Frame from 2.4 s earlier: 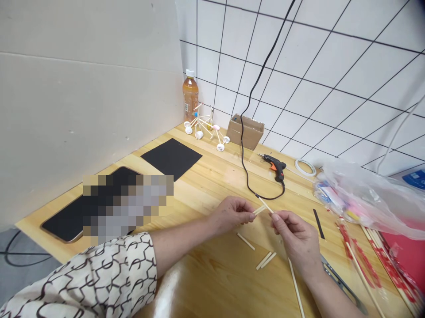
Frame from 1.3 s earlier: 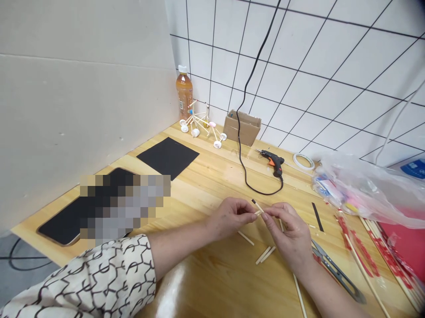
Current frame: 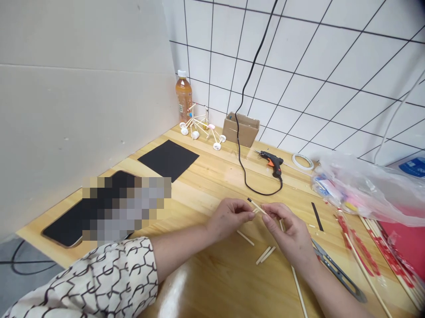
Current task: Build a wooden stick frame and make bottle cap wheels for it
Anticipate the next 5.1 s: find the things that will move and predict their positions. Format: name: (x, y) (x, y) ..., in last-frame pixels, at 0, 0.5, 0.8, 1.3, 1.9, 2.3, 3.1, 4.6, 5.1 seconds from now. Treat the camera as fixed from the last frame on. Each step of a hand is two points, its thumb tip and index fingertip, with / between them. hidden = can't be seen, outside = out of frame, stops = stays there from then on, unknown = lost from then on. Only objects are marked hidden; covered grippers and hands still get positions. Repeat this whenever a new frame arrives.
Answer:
T-shaped stick piece with black tips: (257, 209) (258, 212) (255, 216) (251, 222) stops
left hand: (260, 216)/(257, 221) (251, 217)/(250, 221) (239, 238)/(243, 235) (242, 235)/(242, 237) (243, 231)/(241, 235) (243, 232)/(242, 235) (246, 236)/(249, 238) (250, 230)/(250, 238) (246, 230)/(247, 232)
right hand: (263, 215)/(261, 210) (267, 212)/(264, 217) (265, 216)/(262, 220) (261, 220)/(258, 224) (262, 221)/(260, 225) (261, 221)/(259, 225) (255, 245)/(256, 247) (257, 236)/(256, 242) (262, 244)/(262, 247)

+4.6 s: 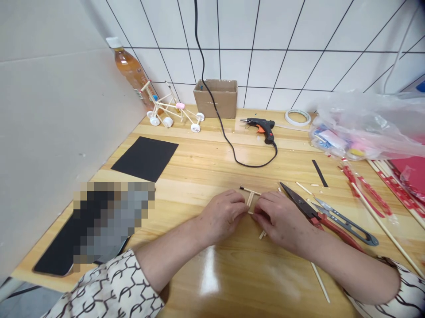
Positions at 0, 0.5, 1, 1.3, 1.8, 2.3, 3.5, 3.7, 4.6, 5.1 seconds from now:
left hand: (247, 209)/(249, 216) (242, 210)/(244, 212) (241, 207)/(241, 212) (241, 206)/(242, 212) (242, 207)/(241, 211) (241, 208)/(241, 211) (234, 211)/(235, 208) (230, 206)/(229, 207) (234, 210)/(236, 209) (235, 209)/(237, 208)
right hand: (256, 212)/(256, 218) (263, 218)/(263, 222) (258, 214)/(260, 221) (258, 214)/(260, 220) (257, 214)/(260, 220) (258, 216)/(261, 221) (297, 228)/(297, 234) (283, 235)/(279, 241) (265, 219)/(264, 225) (261, 219)/(261, 223)

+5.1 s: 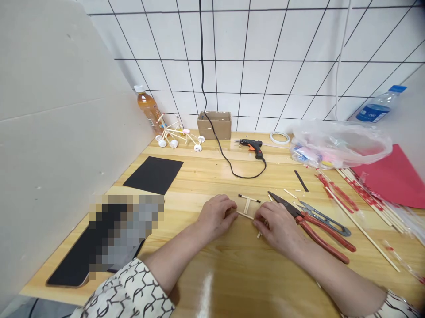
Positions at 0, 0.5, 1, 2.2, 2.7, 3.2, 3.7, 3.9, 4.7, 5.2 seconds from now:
black hot glue gun: (254, 145) (254, 145) (254, 145) (254, 145) (253, 144) (265, 131) (285, 109) (303, 111) (283, 198) (279, 204)
right hand: (257, 220)/(257, 224) (255, 218)/(256, 223) (254, 216)/(256, 221) (261, 154)/(266, 155) (251, 156)/(258, 154) unknown

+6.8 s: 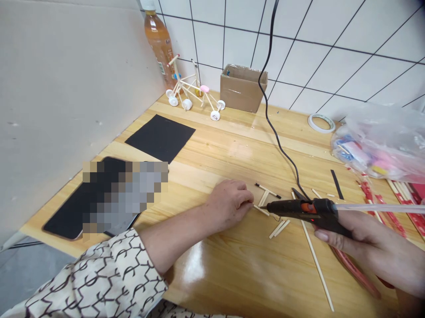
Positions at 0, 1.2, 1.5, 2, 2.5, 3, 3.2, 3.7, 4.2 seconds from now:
black hot glue gun: (310, 210) (307, 209) (308, 210) (312, 209) (310, 211) (312, 209) (310, 209) (333, 178) (309, 112)
right hand: (314, 232)/(300, 217) (312, 229)/(302, 223) (314, 229)/(304, 224) (318, 229)/(310, 226) (316, 230)/(306, 226) (317, 229)/(308, 222) (314, 228)/(307, 224) (333, 202)/(325, 200) (309, 111)/(303, 114)

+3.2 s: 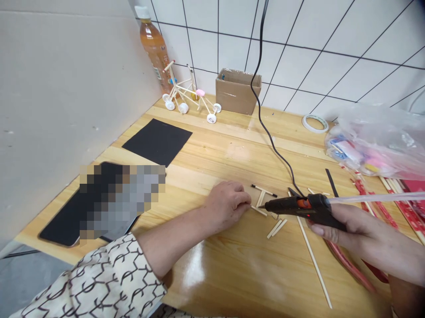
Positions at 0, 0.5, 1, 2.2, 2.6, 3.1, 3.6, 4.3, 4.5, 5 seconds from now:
black hot glue gun: (305, 208) (326, 176) (301, 114) (284, 131) stops
right hand: (310, 226)/(303, 222) (326, 200)/(320, 198) (302, 113)/(296, 115) (277, 196)/(273, 197) (272, 194)/(270, 197) (270, 195)/(271, 197) (266, 194)/(271, 198) stops

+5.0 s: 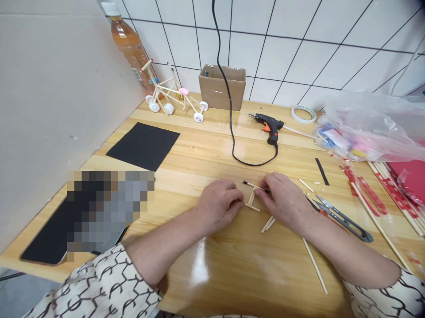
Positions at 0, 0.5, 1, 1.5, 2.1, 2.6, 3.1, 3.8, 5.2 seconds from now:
right hand: (258, 189)/(263, 192) (266, 211)/(268, 216) (263, 208)/(265, 216) (265, 200)/(255, 201) (265, 199)/(250, 203) (265, 200)/(253, 206) (264, 200)/(252, 205) (261, 208)/(263, 214) (258, 210)/(262, 215)

